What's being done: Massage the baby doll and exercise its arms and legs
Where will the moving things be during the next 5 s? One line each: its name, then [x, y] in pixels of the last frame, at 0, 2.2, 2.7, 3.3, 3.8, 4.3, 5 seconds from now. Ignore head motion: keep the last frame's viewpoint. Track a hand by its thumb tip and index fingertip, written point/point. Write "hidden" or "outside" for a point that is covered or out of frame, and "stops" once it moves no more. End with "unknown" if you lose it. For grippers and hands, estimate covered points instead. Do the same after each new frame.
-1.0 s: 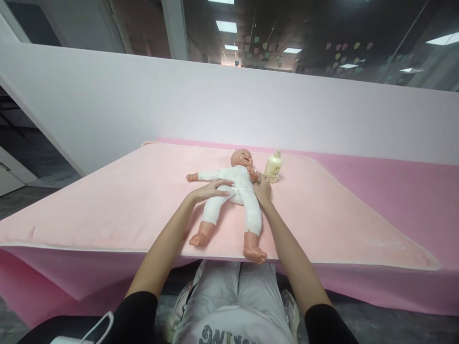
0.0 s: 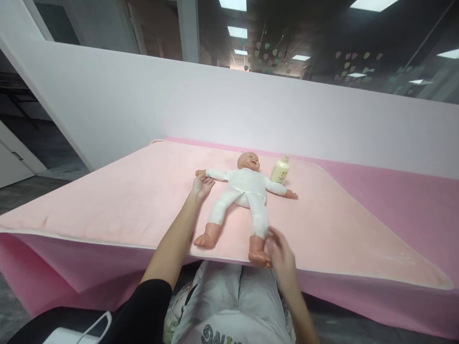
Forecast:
left hand: [205, 173]/[206, 173] [229, 180]/[235, 169] unknown
right hand: [268, 237]/[268, 228] [265, 182]/[268, 176] [284, 198]/[284, 189] [254, 213]/[255, 211] [260, 186]/[262, 182] [269, 202]/[266, 198] [261, 189]/[262, 182]

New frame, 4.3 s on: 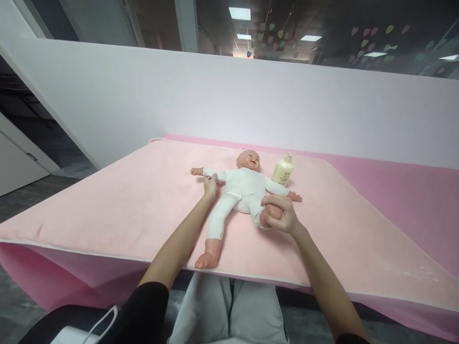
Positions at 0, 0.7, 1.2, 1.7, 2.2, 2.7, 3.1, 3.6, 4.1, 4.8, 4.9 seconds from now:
left hand: [215, 174]/[214, 173] [228, 182]/[235, 171] unknown
right hand: [267, 213]/[263, 208] [259, 194]/[261, 186] [263, 218]/[269, 207] [251, 223]/[253, 223] [264, 205]/[272, 195] [263, 218]/[274, 209] [262, 195]/[267, 188] [283, 257]/[284, 243] [284, 233]/[283, 225] unknown

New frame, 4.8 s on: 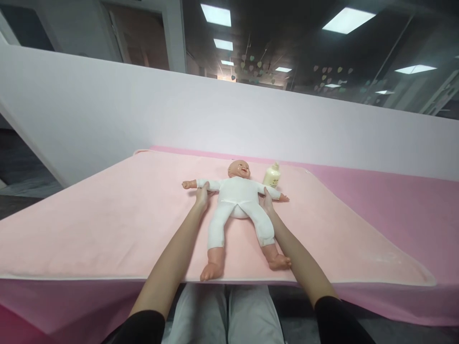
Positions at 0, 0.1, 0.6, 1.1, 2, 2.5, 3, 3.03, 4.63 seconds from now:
left hand: [208, 183]/[210, 182] [208, 183]/[210, 182] [207, 183]/[210, 182] [208, 183]/[210, 182] [204, 183]/[207, 181] [180, 183]/[182, 185] [190, 181]/[189, 182] [192, 180]/[190, 181] [178, 180]/[189, 184]

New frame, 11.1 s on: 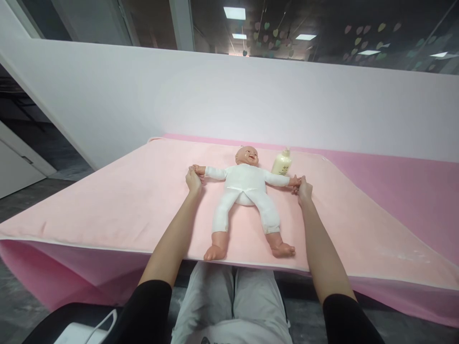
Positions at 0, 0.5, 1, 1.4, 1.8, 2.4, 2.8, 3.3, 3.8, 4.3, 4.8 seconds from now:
right hand: [303, 176]/[297, 182] [301, 177]/[297, 181] [293, 176]/[295, 181] [294, 176]/[294, 181] [294, 177]/[294, 181] [301, 175]/[297, 181] stops

